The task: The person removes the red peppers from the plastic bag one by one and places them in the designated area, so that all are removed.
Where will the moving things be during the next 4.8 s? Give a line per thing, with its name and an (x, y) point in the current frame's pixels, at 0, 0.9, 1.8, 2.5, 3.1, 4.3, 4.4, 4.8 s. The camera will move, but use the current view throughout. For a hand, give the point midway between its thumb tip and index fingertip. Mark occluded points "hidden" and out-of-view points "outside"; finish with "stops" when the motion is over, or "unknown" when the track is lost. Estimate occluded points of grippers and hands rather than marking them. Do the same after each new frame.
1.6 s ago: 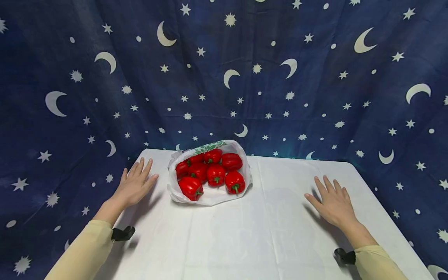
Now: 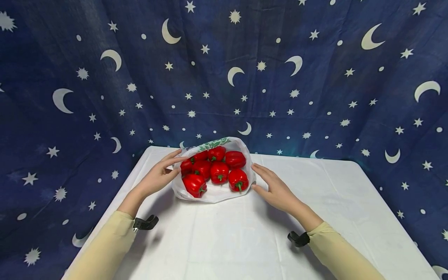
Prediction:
red bell pepper: (238, 180) (238, 180) (237, 179) (238, 179) (245, 178) (297, 172) (296, 172) (290, 169)
right hand: (254, 177) (240, 174) (236, 174) (237, 174) (246, 173) (302, 166) (300, 165) (294, 162)

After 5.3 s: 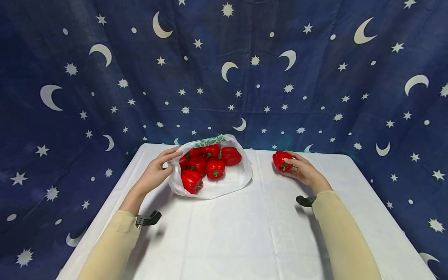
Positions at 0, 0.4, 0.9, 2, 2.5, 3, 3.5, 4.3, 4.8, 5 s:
right hand: (288, 155) (288, 155) (286, 156) (290, 150) (294, 145) (273, 149) (248, 160) (226, 162) stops

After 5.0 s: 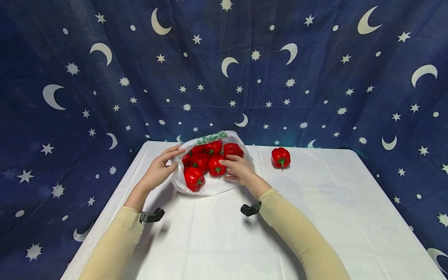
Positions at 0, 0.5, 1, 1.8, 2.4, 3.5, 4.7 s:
red bell pepper: (218, 166) (218, 165) (218, 165) (219, 164) (229, 166) (267, 157) (304, 150)
right hand: (225, 159) (220, 159) (218, 158) (220, 159) (230, 161) (272, 152) (311, 145)

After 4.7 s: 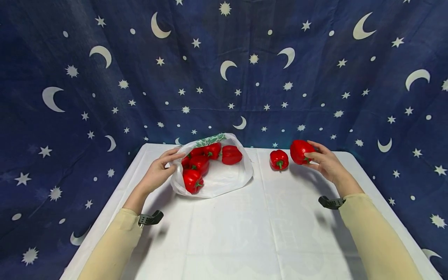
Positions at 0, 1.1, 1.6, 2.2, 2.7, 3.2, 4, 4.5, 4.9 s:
red bell pepper: (302, 152) (302, 160) stops
right hand: (308, 147) (308, 155) (308, 155) (309, 154) (314, 153) (324, 143) (272, 154) (230, 168) (208, 176)

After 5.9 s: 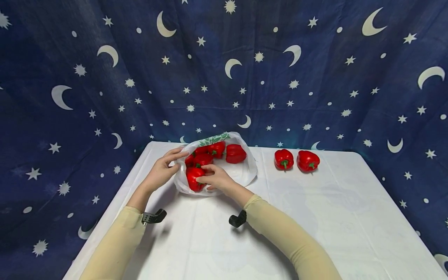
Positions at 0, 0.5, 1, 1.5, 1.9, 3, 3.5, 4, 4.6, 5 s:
red bell pepper: (196, 179) (196, 179) (196, 179) (201, 177) (210, 173) (265, 162) (300, 156) (331, 152) (336, 156) (334, 161)
right hand: (199, 174) (197, 176) (197, 176) (205, 174) (216, 170) (273, 158) (309, 151) (340, 150) (346, 153) (344, 158)

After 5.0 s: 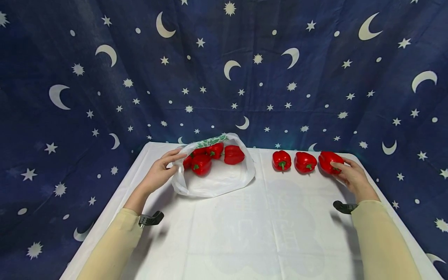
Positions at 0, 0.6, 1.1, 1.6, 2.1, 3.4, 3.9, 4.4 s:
right hand: (340, 160) (338, 160) (338, 160) (339, 159) (353, 157) (289, 145) (245, 163) (220, 170)

